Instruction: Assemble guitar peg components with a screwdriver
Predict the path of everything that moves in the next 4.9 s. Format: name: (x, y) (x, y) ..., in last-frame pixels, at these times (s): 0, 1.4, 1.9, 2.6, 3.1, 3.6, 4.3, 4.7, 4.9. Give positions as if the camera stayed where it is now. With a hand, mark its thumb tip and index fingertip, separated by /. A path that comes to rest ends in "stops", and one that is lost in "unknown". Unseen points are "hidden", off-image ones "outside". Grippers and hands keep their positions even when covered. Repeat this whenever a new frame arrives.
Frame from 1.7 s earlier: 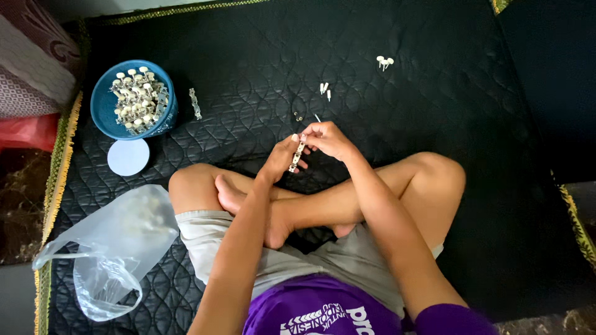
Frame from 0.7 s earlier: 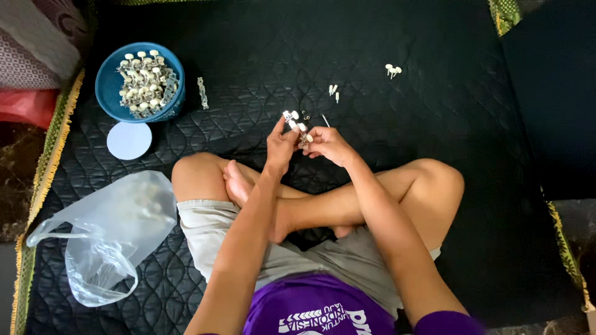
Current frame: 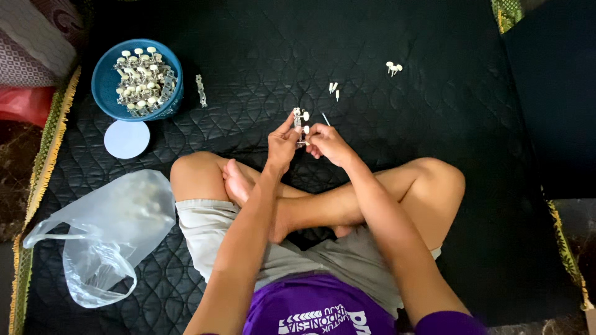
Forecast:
left hand: (298, 129)/(293, 114) (293, 127)/(296, 124) (293, 126)/(296, 124) (292, 126)/(293, 121) (294, 127)/(295, 122) (297, 128)/(299, 125) (293, 124)/(297, 134) stops
right hand: (308, 139)/(306, 137) (305, 135)/(301, 126) (306, 134)/(302, 130) (307, 129)/(307, 125) (304, 130)/(304, 129) (311, 125)/(314, 111) (306, 129)/(304, 122) (305, 131)/(304, 123) (303, 131)/(302, 129)

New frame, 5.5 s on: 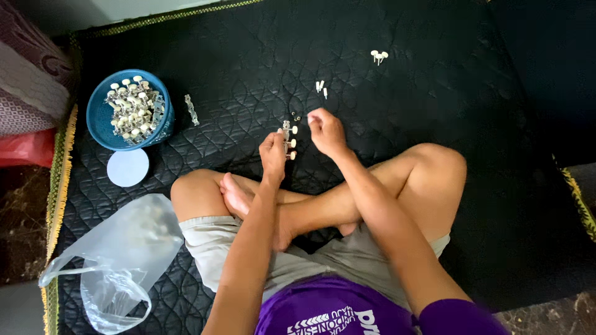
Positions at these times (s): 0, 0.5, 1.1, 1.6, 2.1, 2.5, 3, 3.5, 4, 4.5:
three-knob guitar tuner assembly: (289, 140) (292, 139) (282, 138) (280, 134) stops
black-handled screwdriver: hidden hidden (324, 128) (300, 115) (300, 127) (299, 129) (297, 130) (292, 132) (295, 136) (300, 133)
left hand: (280, 132)/(288, 138) (288, 134)/(292, 136) (283, 135)/(283, 135) stops
right hand: (311, 120)/(308, 116) (306, 123)/(302, 119) (325, 143)/(332, 126) (306, 124)/(308, 116) (304, 132)/(306, 128) (303, 136)/(305, 131) (302, 136)/(304, 131) (299, 137)/(299, 134) (298, 141)/(301, 138) (301, 138)/(302, 132)

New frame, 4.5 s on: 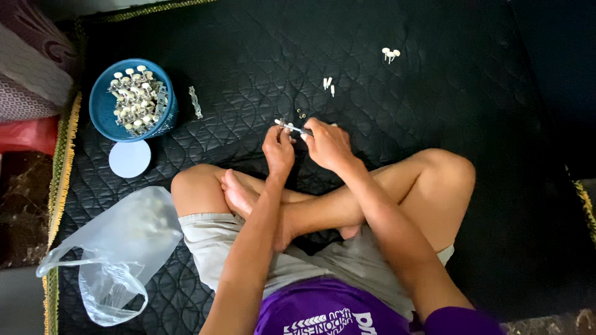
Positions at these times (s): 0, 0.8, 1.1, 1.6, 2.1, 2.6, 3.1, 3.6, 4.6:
three-knob guitar tuner assembly: (285, 129) (289, 138) (294, 139) (295, 141) (298, 141) (295, 141) (294, 135) (296, 133) (290, 132)
black-handled screwdriver: (305, 131) (321, 137) stops
left hand: (284, 128)/(286, 127) (281, 128)/(292, 133) (287, 127)/(297, 133) (288, 128)/(298, 132) (290, 127)/(299, 133) (288, 127)/(299, 133) (284, 126)/(295, 125) (297, 130)/(297, 126) (289, 128)/(291, 125)
right hand: (306, 137)/(307, 130) (316, 132)/(317, 120) (300, 134)/(298, 126) (300, 134)/(298, 130) (303, 127)/(306, 133) (304, 130)/(303, 131) (297, 140)/(298, 138) (303, 131)/(301, 132) (302, 141)/(302, 146)

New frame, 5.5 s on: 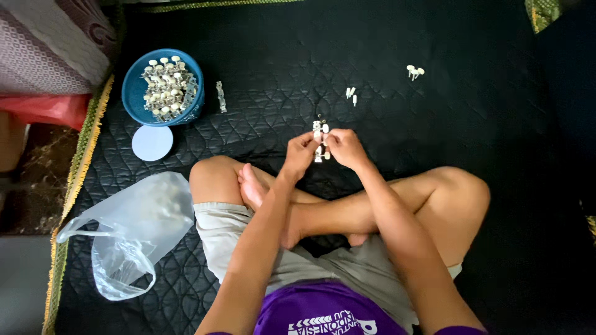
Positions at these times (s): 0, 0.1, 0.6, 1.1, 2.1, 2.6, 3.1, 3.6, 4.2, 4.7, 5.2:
three-knob guitar tuner assembly: (319, 140) (320, 140) (311, 135) (314, 133) (186, 96) (186, 91) (189, 81) (188, 87) stops
bare metal tuner plate: (221, 97) (221, 97) (221, 97) (221, 97) (221, 97) (221, 97) (221, 97) (221, 97) (227, 104) (256, 112) (344, 152)
left hand: (321, 135)/(323, 133) (321, 134)/(324, 132) (309, 130)/(313, 130) (310, 131)/(312, 127) (310, 135)/(317, 134) (309, 133)/(316, 131) (310, 130)/(318, 128) (311, 131)/(319, 130) (324, 133)/(326, 135) (318, 136)/(324, 139) (335, 146)/(339, 143)
right hand: (327, 139)/(325, 145) (329, 137)/(325, 142) (320, 147)/(318, 147) (320, 148)/(318, 143) (179, 96)/(180, 97) (179, 89)/(177, 93) (180, 94)/(186, 99) (218, 98)/(221, 85) (226, 114)/(227, 115) (261, 123)/(252, 116) (354, 162)/(352, 150)

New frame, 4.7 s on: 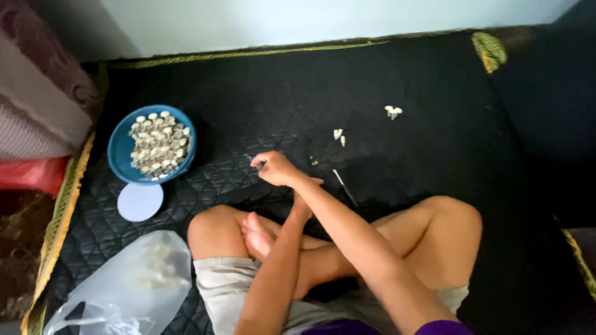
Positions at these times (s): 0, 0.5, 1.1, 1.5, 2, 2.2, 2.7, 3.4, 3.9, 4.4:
bare metal tuner plate: (255, 162) (345, 193) (342, 174) (352, 180) (340, 179) (326, 185) (325, 182) (334, 195) stops
left hand: (317, 179)/(322, 181) (337, 189)/(340, 185) (327, 179)/(328, 177) (345, 192)/(345, 196) (324, 181)/(327, 181) (315, 176)/(323, 180) (320, 174)/(333, 184) (333, 185)/(337, 195) stops
right hand: (262, 172)/(251, 166) (357, 202)/(353, 191) (360, 170)/(358, 163) (367, 165)/(363, 160) (358, 178)/(357, 174) (342, 202)/(339, 193) (335, 192)/(336, 187) (341, 186)/(338, 183) stops

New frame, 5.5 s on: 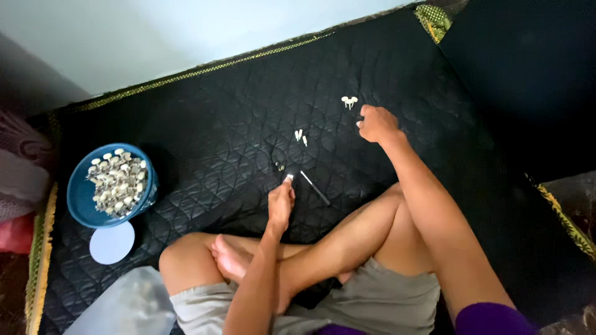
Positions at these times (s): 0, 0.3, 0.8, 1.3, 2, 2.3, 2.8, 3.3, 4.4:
white-knob tuning peg: (353, 101) (353, 101) (358, 115) (353, 124) (299, 175) (295, 183) (295, 182) (296, 185) (290, 189)
left hand: (289, 180)/(295, 195) (287, 177)/(294, 195) (287, 174)/(294, 191) (284, 180)/(293, 179) (287, 182)/(294, 183) (288, 181)/(296, 185) (289, 182)/(296, 186) (286, 185)/(296, 188) (284, 187)/(293, 198)
right hand: (360, 124)/(362, 115) (360, 114)/(361, 99) (357, 115)/(362, 112) (355, 127)/(353, 125) (303, 179)/(297, 173) (299, 185)/(294, 176) (299, 184)/(295, 179) (299, 186)/(295, 184) (293, 192)/(290, 193)

